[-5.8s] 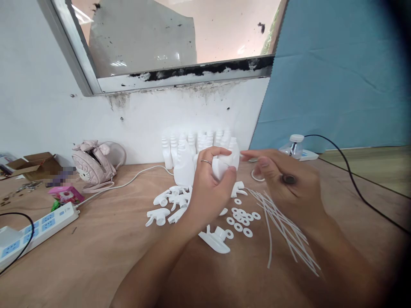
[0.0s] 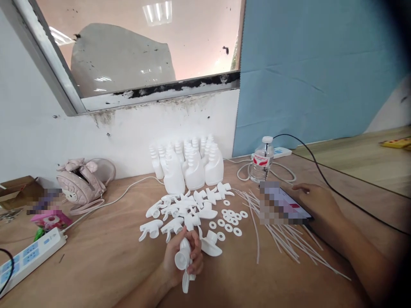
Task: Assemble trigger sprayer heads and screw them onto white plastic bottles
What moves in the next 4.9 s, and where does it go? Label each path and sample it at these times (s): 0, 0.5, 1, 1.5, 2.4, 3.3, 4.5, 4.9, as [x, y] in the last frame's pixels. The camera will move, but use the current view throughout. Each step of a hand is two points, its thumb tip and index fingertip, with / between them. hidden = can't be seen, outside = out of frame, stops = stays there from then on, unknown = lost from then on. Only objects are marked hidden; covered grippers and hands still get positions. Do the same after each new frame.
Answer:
white trigger sprayer head: [184, 258] [187, 239] [193, 238] [203, 248] [200, 250] [200, 250] [202, 248] [199, 245]
white ring gasket: hidden hidden hidden hidden hidden hidden [234, 227] [225, 216]
left hand: [185, 224]/[196, 245] [176, 219]/[186, 224] [187, 236]/[189, 225] [188, 243]/[190, 232] unknown
right hand: [301, 192]/[292, 189] [247, 191]/[242, 190] [215, 242]/[210, 235] [223, 212]/[215, 207] [258, 189]/[251, 196] [252, 186]/[249, 195] [236, 230]/[232, 228] [224, 215]/[222, 218]

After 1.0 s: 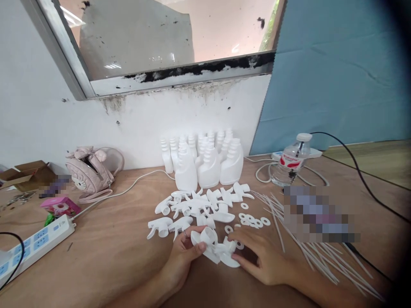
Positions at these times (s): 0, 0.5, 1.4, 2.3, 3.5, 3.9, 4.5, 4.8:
white trigger sprayer head: [205, 242] [217, 254] [214, 257] [214, 257] [216, 255] [212, 251] [209, 254] [213, 254]
white ring gasket: hidden hidden hidden hidden [258, 238] [248, 225] [215, 252] [216, 249]
left hand: [206, 245]/[206, 232] [205, 253]/[208, 241] unknown
right hand: [236, 254]/[230, 246] [246, 219]/[236, 212] [289, 196]/[278, 203] [282, 192]/[275, 201] [261, 242]/[256, 238] [247, 224]/[245, 227] [228, 267]/[215, 263] [227, 268]/[214, 254]

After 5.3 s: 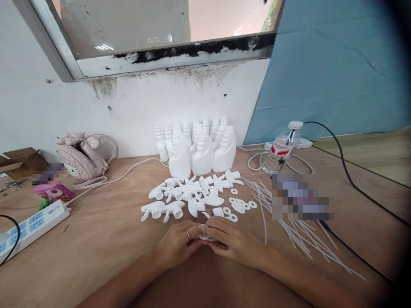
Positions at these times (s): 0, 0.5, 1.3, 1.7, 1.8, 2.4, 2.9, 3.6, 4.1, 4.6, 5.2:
white trigger sprayer head: [204, 234] [202, 232] [204, 233] [205, 233] [204, 232] [204, 231] [203, 233] [203, 233] [202, 234] [201, 233] [232, 187]
thin white dip tube: hidden hidden hidden hidden [309, 228] [278, 218] [249, 215] [218, 195] [206, 200] [207, 201] hidden
left hand: [204, 243]/[206, 238] [203, 241]/[201, 228] [202, 242]/[202, 227] [202, 241]/[203, 226] [202, 242]/[203, 226] [204, 241]/[206, 222] [205, 243]/[208, 224] [207, 243]/[209, 225] [207, 243]/[208, 229] [206, 242]/[208, 226] [188, 177]/[185, 163]
right hand: [211, 241]/[201, 234] [213, 239]/[200, 229] [252, 194]/[261, 199] unknown

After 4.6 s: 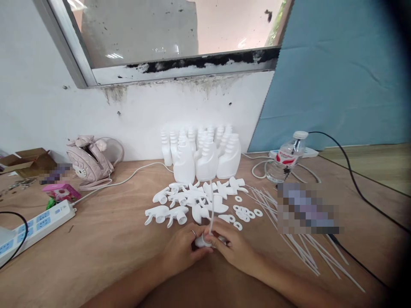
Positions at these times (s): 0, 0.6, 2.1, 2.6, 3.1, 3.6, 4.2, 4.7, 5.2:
white trigger sprayer head: [204, 240] [239, 195] hidden [291, 144] [227, 173] [227, 191] [211, 187] [212, 187] [214, 192]
white plastic bottle: [184, 163] [185, 162] [146, 155] [182, 187] [206, 215] [211, 223] [205, 228] [207, 230] [209, 235]
thin white dip tube: [213, 208] hidden hidden [238, 158] hidden hidden hidden hidden hidden
left hand: [211, 250]/[212, 233] [194, 182]/[191, 168] [169, 156]/[176, 144] [199, 185]/[198, 162] [232, 216]/[230, 189] [206, 202]/[212, 168] [187, 173]/[200, 155] [204, 188]/[219, 180] [209, 194]/[219, 187]
right hand: [208, 236]/[208, 239] [248, 194]/[246, 189] unknown

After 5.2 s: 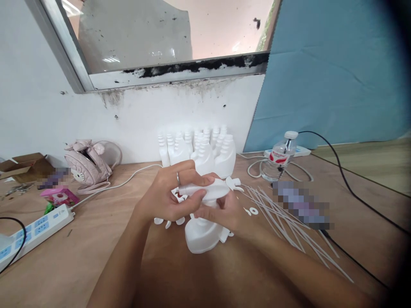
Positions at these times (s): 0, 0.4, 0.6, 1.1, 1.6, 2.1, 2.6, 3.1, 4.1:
white trigger sprayer head: [207, 191] [206, 192] [206, 194] [205, 195] [206, 202] [207, 207] [207, 206] [206, 202] [91, 153]
white plastic bottle: [204, 233] [204, 234] [204, 235] [203, 238] [206, 245] [209, 248] [209, 250] [209, 248] [113, 179]
left hand: [202, 193]/[210, 186] [203, 195]/[210, 188] [203, 196]/[210, 190] [202, 198]/[206, 192] [203, 203]/[206, 199] [180, 177]/[181, 182] [186, 175]/[190, 176] [189, 172]/[196, 178] [88, 152]/[80, 150]
right hand: [198, 207]/[197, 184] [203, 213]/[193, 186] [204, 209]/[192, 189] [204, 216]/[197, 191] [204, 218]/[199, 202] [198, 236]/[192, 223] [193, 240]/[182, 225] [190, 227]/[186, 225] [203, 190]/[197, 174]

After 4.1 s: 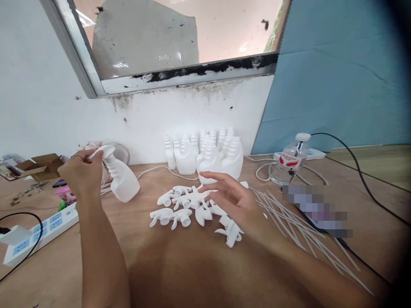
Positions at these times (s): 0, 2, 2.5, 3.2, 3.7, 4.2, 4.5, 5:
white trigger sprayer head: [103, 154] [79, 165] stops
white trigger sprayer head: [230, 231] [230, 231] [229, 233] [216, 230] [216, 232] [218, 233] [219, 231] [217, 230]
white plastic bottle: [123, 180] [107, 193] stops
white ring gasket: hidden hidden [229, 216] [221, 223] [218, 227] [220, 229] [219, 225] [218, 224]
left hand: [100, 153]/[93, 151] [236, 246]/[236, 218] [222, 248]/[233, 241] [217, 238]/[221, 228] [216, 239]/[221, 225] [217, 240]/[222, 230] stops

